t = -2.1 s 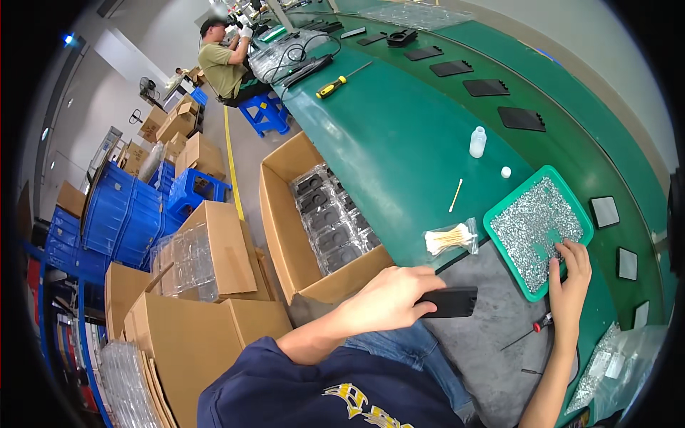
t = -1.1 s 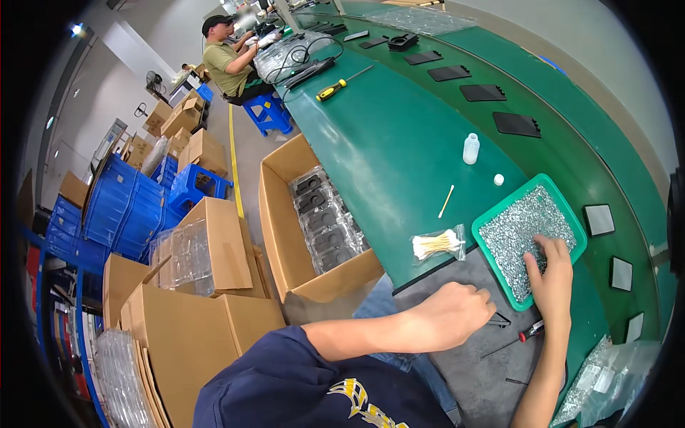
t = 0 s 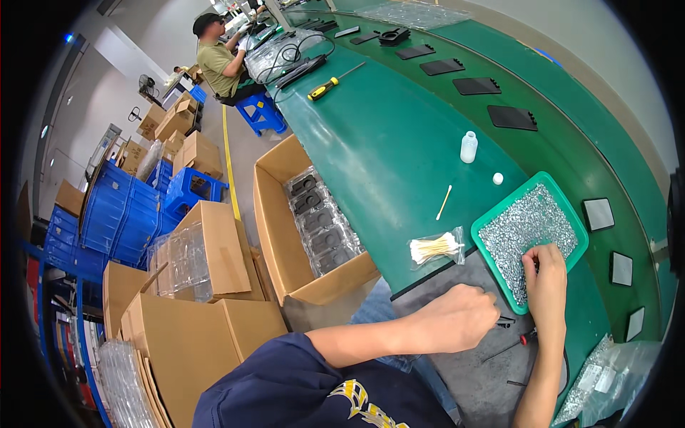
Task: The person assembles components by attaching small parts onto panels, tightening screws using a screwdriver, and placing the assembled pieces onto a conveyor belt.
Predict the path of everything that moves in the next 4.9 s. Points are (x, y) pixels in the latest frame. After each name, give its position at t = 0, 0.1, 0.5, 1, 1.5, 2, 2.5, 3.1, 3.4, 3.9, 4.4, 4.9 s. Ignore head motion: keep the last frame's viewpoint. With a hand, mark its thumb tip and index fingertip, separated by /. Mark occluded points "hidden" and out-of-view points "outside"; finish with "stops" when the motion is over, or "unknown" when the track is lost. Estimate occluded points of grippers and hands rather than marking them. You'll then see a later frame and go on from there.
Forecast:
small silver nut: hidden hidden hidden hidden hidden hidden (575, 271) (522, 337) (515, 336) (506, 334) hidden hidden
right hand: (526, 263)/(529, 261) (527, 263)/(530, 262) (526, 266)/(528, 263) (538, 271)/(537, 263) (539, 269)/(538, 262) (547, 276)/(545, 270) (562, 282)/(567, 274) (511, 343)/(521, 338) (507, 339)/(516, 336) (506, 339)/(509, 338) (507, 340)/(508, 339) (522, 337)/(531, 328)

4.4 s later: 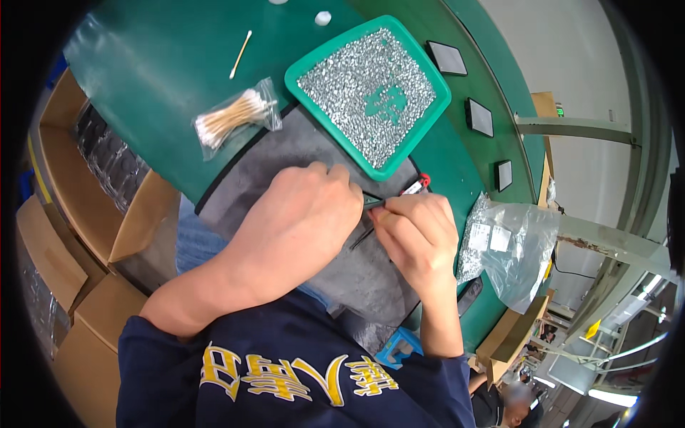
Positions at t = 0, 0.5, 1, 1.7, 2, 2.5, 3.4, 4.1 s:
black panel with gray face: (369, 200) (370, 203) (364, 202) (370, 199) (371, 200) (370, 201) (365, 199) (345, 206)
red and black screwdriver: (411, 189) (395, 208) (410, 208) (441, 221) (428, 215) (419, 229) (427, 239) (381, 261)
right hand: (376, 219)/(379, 218) (395, 212)/(405, 200) (419, 194)/(426, 166) (570, 216)/(534, 260) (553, 212)/(505, 264) (534, 277)/(478, 303) (518, 274)/(479, 298) (311, 371)/(336, 358)

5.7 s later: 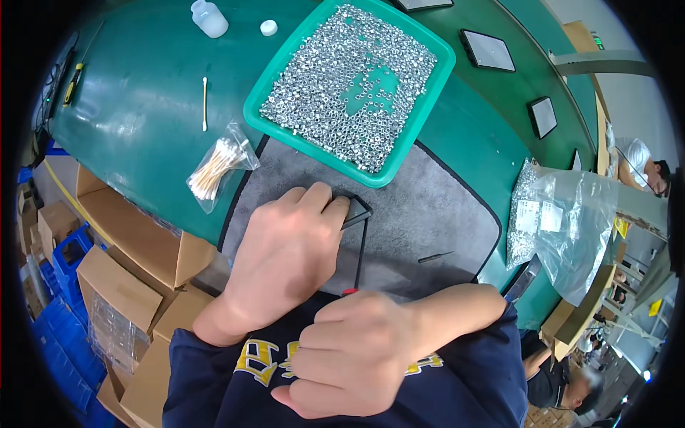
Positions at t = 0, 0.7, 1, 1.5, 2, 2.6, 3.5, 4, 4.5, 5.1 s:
black panel with gray face: (354, 212) (370, 215) (368, 216) (368, 216) (372, 213) (372, 210) (352, 226) (346, 232) (344, 229) (369, 214)
red and black screwdriver: (355, 287) (402, 255) (364, 291) (356, 292) (417, 224) (398, 233) (372, 286) (364, 298) (366, 293) (385, 236)
left hand: (329, 227)/(331, 223) (333, 234)/(342, 209) (334, 236)/(341, 218) (334, 232)/(338, 223) (337, 234)/(344, 214) (335, 232)/(342, 216) (328, 237)/(344, 205) (318, 243)/(342, 207) (313, 243)/(342, 207) (331, 232)/(337, 218)
right hand: (275, 361)/(314, 374) (371, 386)/(438, 367) (296, 371)/(326, 378) (274, 364)/(297, 371) (515, 292)/(509, 317) (520, 298)/(485, 325) (310, 388)/(346, 385) (309, 391)/(342, 386) (318, 393)/(353, 388) (505, 289)/(470, 319)

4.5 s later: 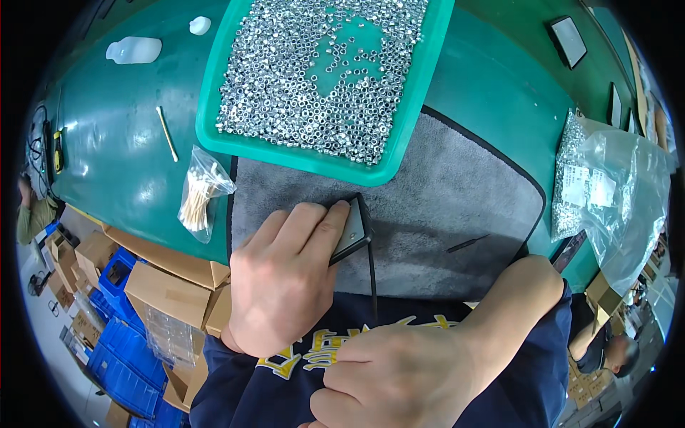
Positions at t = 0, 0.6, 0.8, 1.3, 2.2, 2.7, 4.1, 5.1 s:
black panel with gray face: (351, 230) (376, 212) (373, 206) (373, 211) (381, 214) (377, 212) (380, 209) (348, 233)
red and black screwdriver: (375, 316) (347, 328) (403, 287) (409, 326) (304, 351) (432, 306) (382, 336) (375, 326)
left hand: (321, 250)/(343, 207) (337, 236)/(341, 220) (339, 229)/(339, 224) (338, 231)/(339, 234) (347, 238)/(348, 239) (340, 234)/(342, 231) (337, 234)/(338, 226) (320, 253)/(344, 210)
right hand: (321, 424)/(355, 418) outside/(459, 408) (592, 368)/(543, 350) outside/(437, 406) outside/(412, 425) (556, 397)/(509, 382) outside/(441, 413) outside/(350, 423)

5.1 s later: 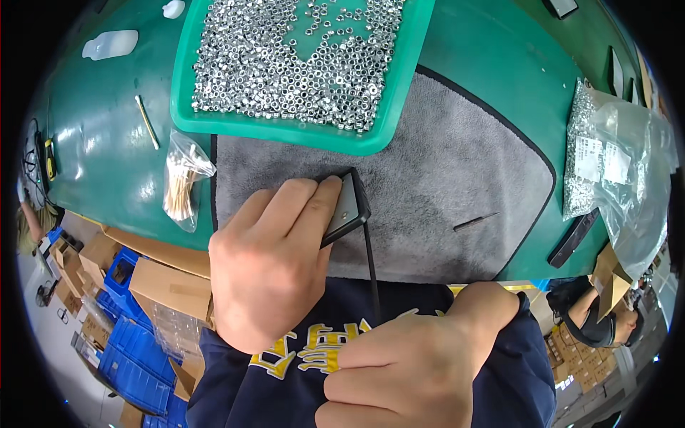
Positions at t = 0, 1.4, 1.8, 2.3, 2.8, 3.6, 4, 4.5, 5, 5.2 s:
black panel with gray face: (344, 209) (355, 201) (342, 198) (342, 212) (345, 205) (348, 197) (356, 203) (324, 316) hidden hidden
red and black screwdriver: (377, 312) (386, 282) (497, 135) (443, 74) stops
small silver nut: hidden hidden (371, 170) (357, 164) (359, 164) (362, 164) (371, 165) hidden hidden hidden
left hand: (314, 232)/(337, 182) (324, 222)/(332, 188) (328, 195)/(328, 175) (328, 187)/(324, 173) (325, 181)/(324, 159) (328, 180)/(331, 160) (333, 183)/(339, 162) (317, 264)/(323, 226) unknown
right hand: outside/(348, 426) outside/(348, 421) (588, 81)/(559, 108) unknown

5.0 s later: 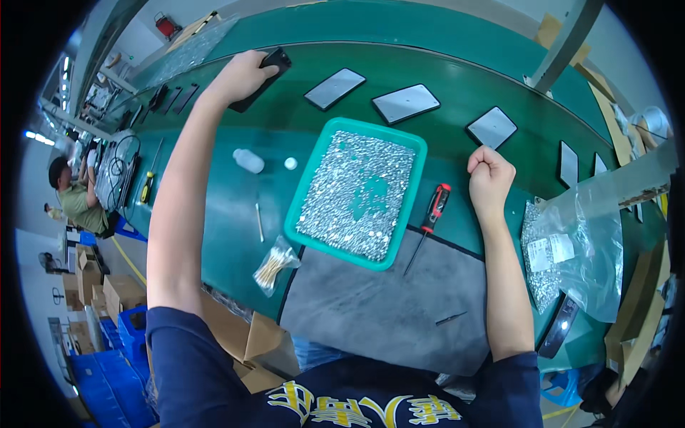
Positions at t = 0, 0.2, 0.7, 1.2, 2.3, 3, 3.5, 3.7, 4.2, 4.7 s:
black panel with gray face: (262, 77) (285, 76) (286, 85) stops
black panel with gray face: (335, 88) (335, 88) (342, 84) (307, 54) (337, 307) (365, 320) (352, 307) (379, 307) (392, 307) (391, 306)
small silver nut: hidden hidden hidden hidden (355, 190) (374, 243) (391, 291) (397, 305) hidden hidden
left hand: (274, 69)/(265, 75) (288, 78)/(271, 80) (339, 92)/(319, 70) (297, 55)/(300, 50) (349, 319)/(358, 303) (368, 339)/(349, 301) (351, 321)/(353, 306) (361, 321)/(370, 303) (380, 319)/(379, 307) (381, 317)/(381, 303)
right hand: (481, 172)/(469, 171) (472, 173)/(461, 172) (472, 172)/(462, 170) (475, 171)/(463, 169) (366, 198)/(365, 191) (417, 237)/(410, 231) (386, 294)/(384, 290) (394, 314)/(394, 311) (422, 310)/(422, 306) (426, 303)/(427, 300)

